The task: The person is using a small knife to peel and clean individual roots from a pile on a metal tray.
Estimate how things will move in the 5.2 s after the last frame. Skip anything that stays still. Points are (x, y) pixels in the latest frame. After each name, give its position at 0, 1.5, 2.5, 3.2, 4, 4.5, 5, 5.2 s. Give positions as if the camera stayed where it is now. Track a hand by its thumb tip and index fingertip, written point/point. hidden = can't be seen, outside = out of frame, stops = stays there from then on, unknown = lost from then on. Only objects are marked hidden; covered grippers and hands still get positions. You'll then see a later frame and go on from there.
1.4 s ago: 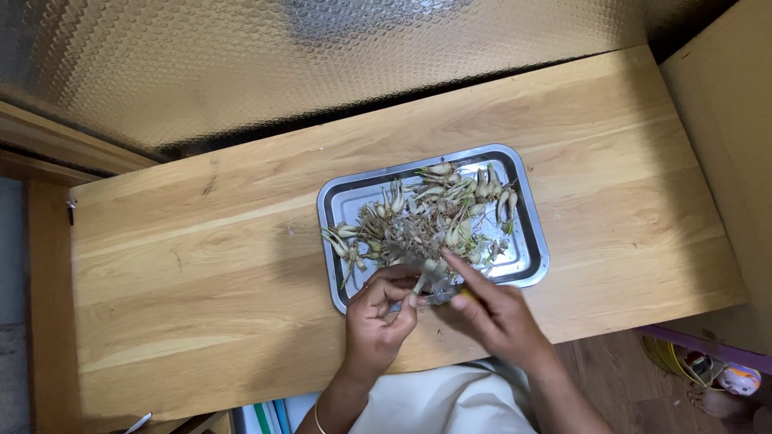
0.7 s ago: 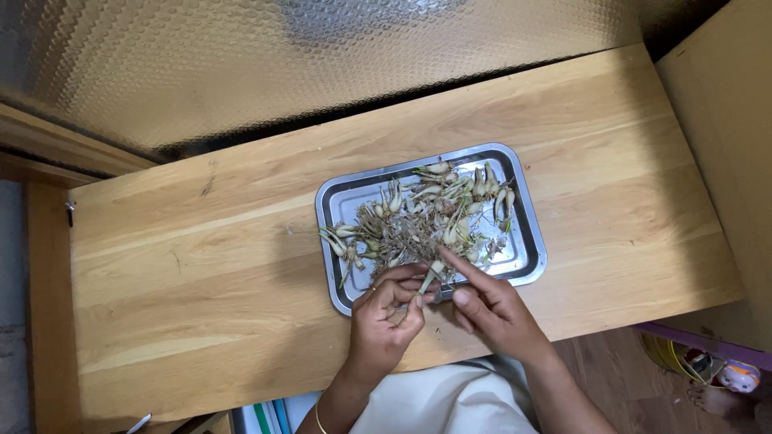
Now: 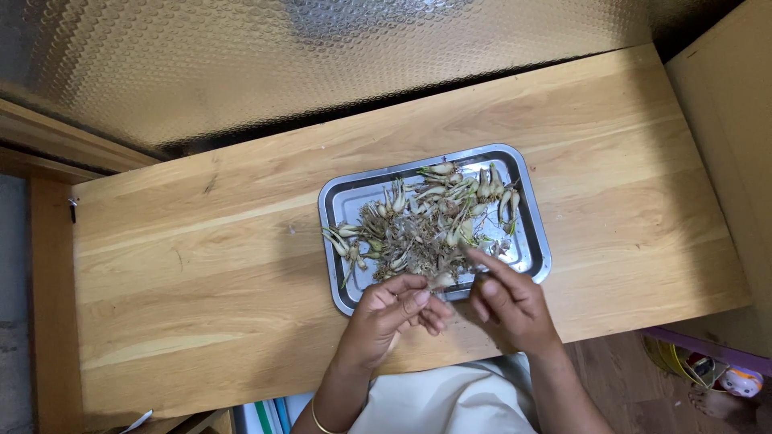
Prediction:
small knife with yellow handle: (463, 287) (444, 292) (439, 294) (431, 292) (462, 279) (466, 278) (455, 281) (438, 286)
small white root bulb: (439, 282) (425, 269) (426, 268) (413, 274) (430, 273) (419, 264) (418, 263) (427, 260)
left hand: (426, 298)/(440, 289) (417, 286)/(417, 282) (415, 286)/(416, 286) (413, 287)/(413, 273) (418, 291)/(421, 281) (406, 280)/(412, 278) (405, 279)/(413, 259) (411, 285)/(420, 270)
right hand: (485, 288)/(471, 253) (448, 301)/(443, 248) (448, 310)/(452, 256) (435, 309)/(433, 266) (471, 281)/(465, 250) (475, 277)/(475, 238) (470, 295)/(472, 242) (448, 303)/(448, 260)

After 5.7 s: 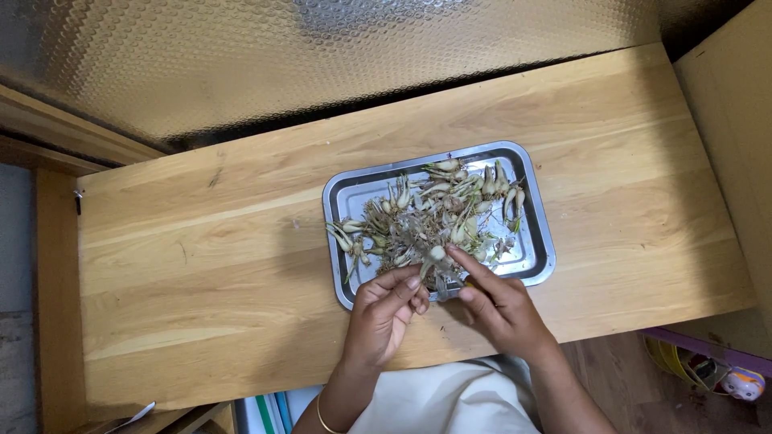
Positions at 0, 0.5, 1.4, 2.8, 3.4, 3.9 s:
small knife with yellow handle: (454, 281) (449, 286) (455, 278) (471, 265) (479, 265) (447, 243)
small white root bulb: (433, 257) (427, 250) (431, 265) (439, 270) (447, 266) (417, 255)
left hand: (415, 282)/(426, 267) (412, 279)/(414, 280) (416, 283)/(422, 276) (429, 284)/(440, 267) (438, 278)/(448, 261) (412, 269)/(421, 259)
right hand: (463, 292)/(451, 249) (459, 304)/(457, 264) (462, 287)/(448, 249) (481, 271)/(448, 269) (486, 272)/(456, 259) (459, 270)/(464, 228)

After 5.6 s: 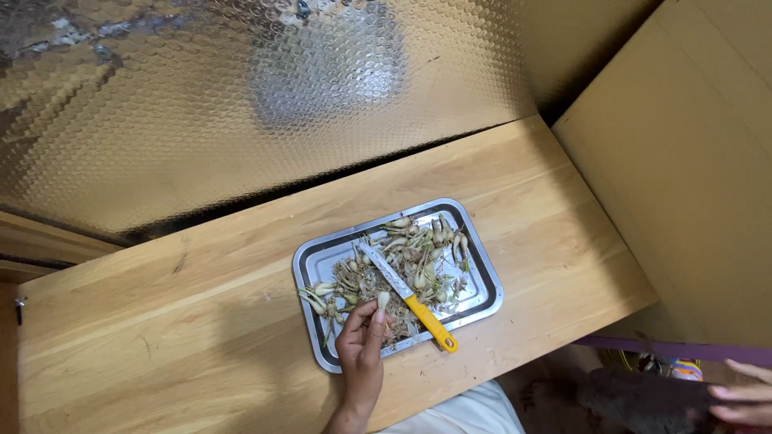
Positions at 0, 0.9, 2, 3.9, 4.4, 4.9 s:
small white root bulb: (382, 300) (367, 296) (367, 296) (352, 304) (361, 302) (367, 302)
dark glossy cup: hidden (602, 387) (595, 406) hidden hidden hidden
left hand: (381, 314)/(385, 303) (368, 308)/(364, 296) (368, 307)/(367, 296) (355, 319)/(355, 307) (363, 317)/(364, 305) (370, 316)/(368, 302)
right hand: outside/(710, 421) outside/(644, 396) outside unknown

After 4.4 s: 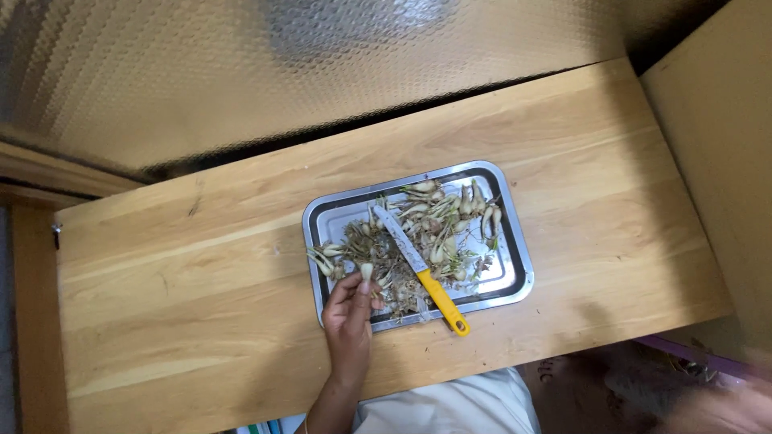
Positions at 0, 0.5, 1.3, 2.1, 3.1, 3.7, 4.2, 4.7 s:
small knife with yellow handle: (421, 270) (424, 267) (421, 303) (426, 307) (415, 307) (415, 305) (421, 289) (429, 304)
small white root bulb: (365, 271) (372, 272) (394, 297) (397, 305) (387, 299) (385, 295) (396, 296) (398, 303)
left hand: (366, 288)/(369, 274) (372, 289)/(374, 272) (386, 302)/(393, 319) (389, 315)/(400, 292) (384, 309)/(389, 288) (381, 305)/(384, 284) (386, 306)/(402, 293) (388, 315)/(404, 299)
right hand: (656, 375)/(648, 332) (435, 301)/(439, 266) (422, 314)/(405, 279) (436, 313)/(406, 289) (421, 313)/(403, 282) (420, 309)/(398, 279) (425, 297)/(408, 265) (436, 303)/(436, 333)

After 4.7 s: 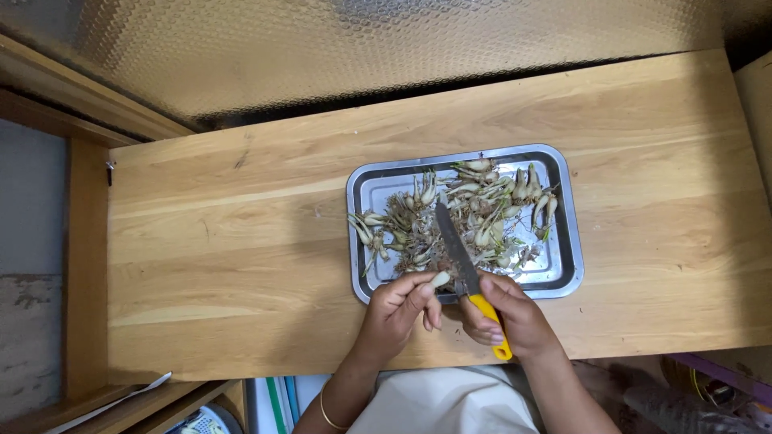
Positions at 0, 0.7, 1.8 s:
small knife with yellow handle: (472, 285) (452, 292) (451, 288)
right hand: (482, 285)/(476, 315) (463, 305)/(449, 261) (456, 301)/(443, 265)

